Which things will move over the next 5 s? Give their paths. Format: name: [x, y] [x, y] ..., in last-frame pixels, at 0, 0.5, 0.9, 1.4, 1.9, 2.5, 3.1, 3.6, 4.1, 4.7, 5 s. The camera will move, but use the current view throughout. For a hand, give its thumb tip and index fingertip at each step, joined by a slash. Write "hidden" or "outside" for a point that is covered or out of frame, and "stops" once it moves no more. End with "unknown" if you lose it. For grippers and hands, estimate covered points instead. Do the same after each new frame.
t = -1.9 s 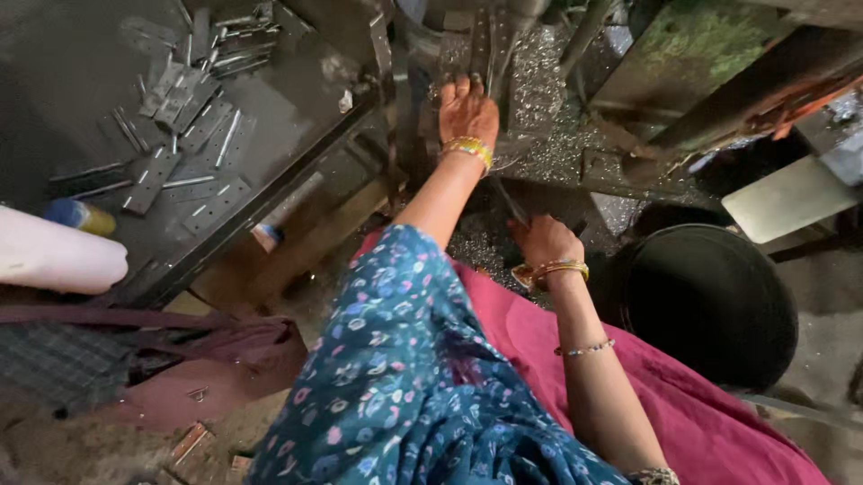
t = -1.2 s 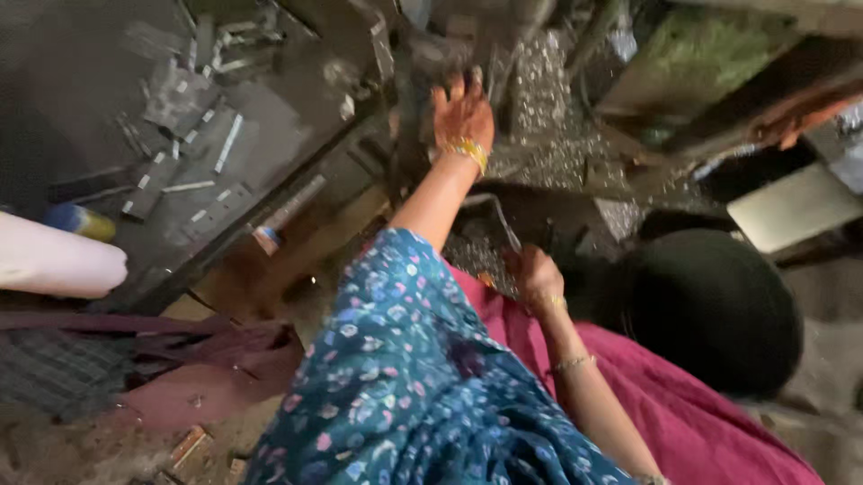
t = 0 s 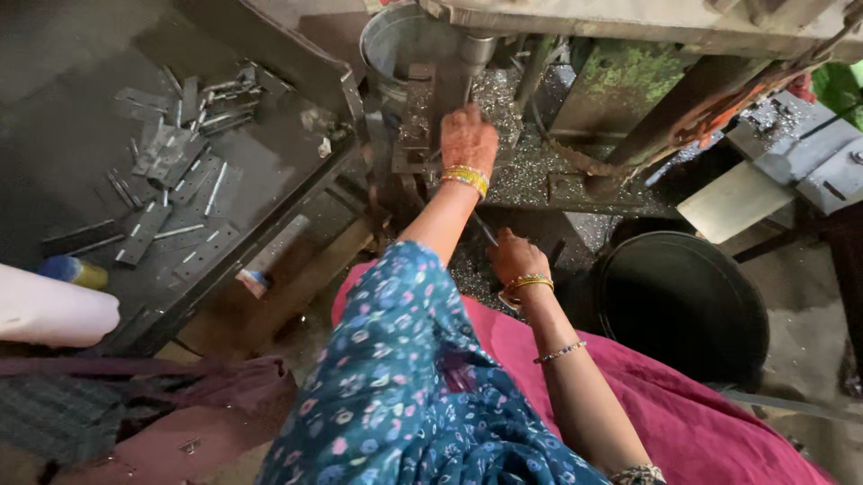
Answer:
steel hinge: [468, 102] [450, 129] [449, 130] [451, 114] [452, 105] hidden hidden hidden hidden hidden hidden
steel hinge: [218, 190] [218, 190] [218, 190] [218, 190] [218, 190] [218, 190] [294, 163] [311, 122] [443, 134] [450, 119] [449, 113]
left hand: [478, 130]/[476, 128] [458, 155]/[449, 142] [459, 150]/[448, 135] [455, 132]/[449, 126] [451, 130]/[446, 126] [360, 143]/[358, 136] [303, 168]/[278, 157] [327, 137]/[318, 134] [461, 161]/[452, 156] [453, 144]/[446, 134] [453, 137]/[448, 130]
right hand: [492, 249]/[505, 240] [496, 244]/[510, 241] [489, 257]/[504, 261] [488, 265]/[497, 258] [495, 277]/[497, 260] [497, 253]/[515, 256] [501, 254]/[524, 255] [490, 252]/[508, 255] [488, 248]/[509, 253] [487, 258]/[509, 270] [487, 261]/[508, 269]

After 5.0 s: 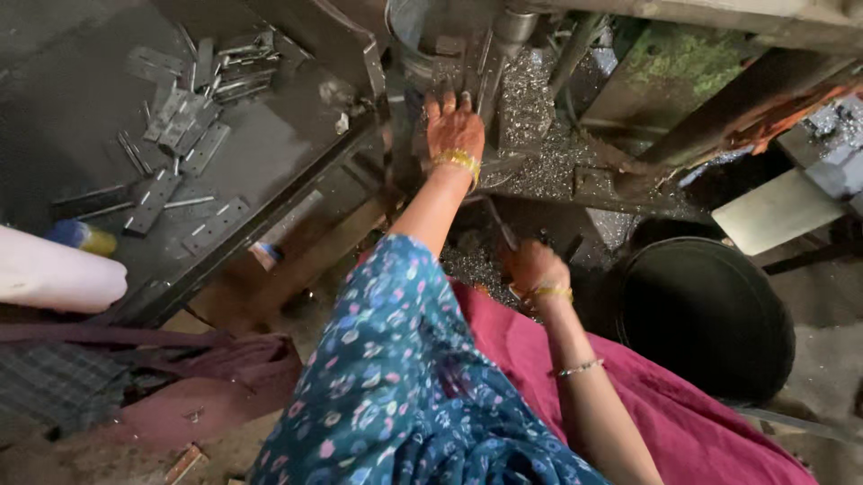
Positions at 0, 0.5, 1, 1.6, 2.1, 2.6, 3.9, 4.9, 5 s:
steel hinge: [476, 94] [480, 86] [479, 81] [473, 128] [480, 116] [475, 109] [479, 85] hidden hidden
left hand: [477, 120]/[473, 112] [475, 112]/[474, 95] [477, 107]/[476, 96] [473, 167]/[466, 139] [486, 137]/[479, 130] [491, 135]/[464, 107] [475, 111]/[469, 105] [322, 159]/[324, 152] [250, 191]/[247, 189]
right hand: [502, 252]/[523, 263] [501, 249]/[523, 261] [502, 249]/[521, 258] [507, 238]/[522, 235] [507, 241]/[521, 233] [501, 248]/[520, 255] [501, 249]/[521, 261] [514, 240]/[536, 248] [514, 240]/[536, 246]

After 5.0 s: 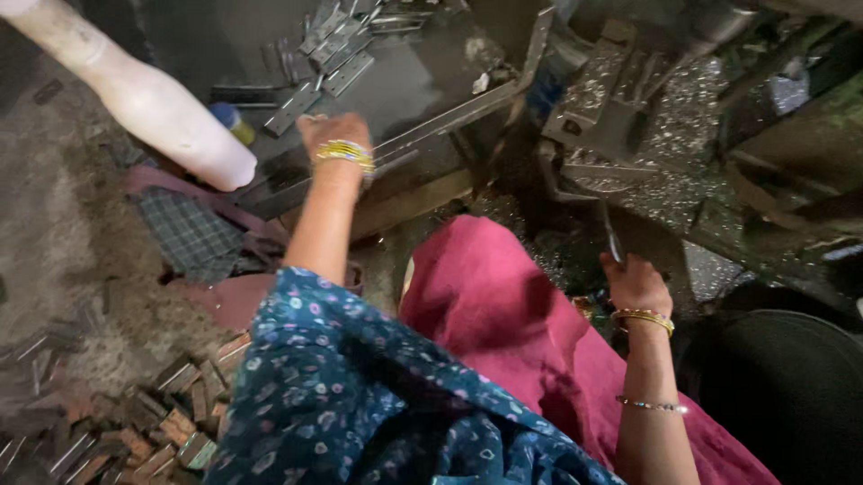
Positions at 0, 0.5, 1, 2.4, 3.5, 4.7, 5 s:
bent metal lever handle: [610, 233] [613, 233] [616, 236] [600, 241] [592, 248] [603, 229] [601, 226]
steel hinge: hidden hidden hidden [611, 101] [621, 103] [629, 83] [613, 124]
left hand: [371, 125]/[369, 123] [381, 116]/[377, 84] [369, 93]/[374, 84] [614, 130]/[605, 119] [616, 124]/[612, 114] [620, 128]/[609, 112] [610, 152]/[621, 136]
right hand: [604, 254]/[623, 268] [607, 256]/[629, 269] [609, 258]/[630, 270] [593, 262]/[610, 277] [584, 273]/[597, 280] [600, 259]/[619, 266] [596, 257]/[614, 249]

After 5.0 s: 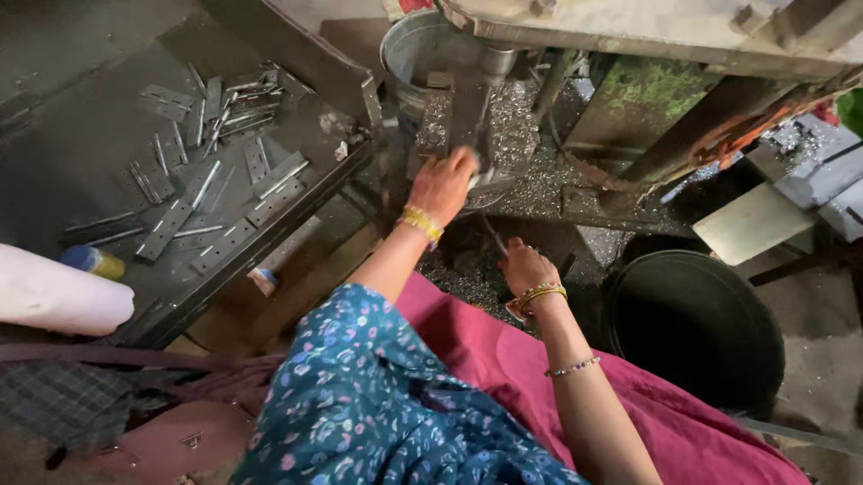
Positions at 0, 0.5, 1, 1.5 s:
bent metal lever handle: [495, 236] [495, 234] [495, 260] [499, 258]
steel hinge: [467, 151] [469, 158] [466, 135] [469, 126]
left hand: [473, 173]/[478, 158] [480, 174]/[462, 145] [481, 163]/[465, 147] [473, 147]/[467, 141]
right hand: [501, 263]/[514, 251] [509, 259]/[521, 248] [496, 280]/[511, 281] [500, 276]/[514, 284]

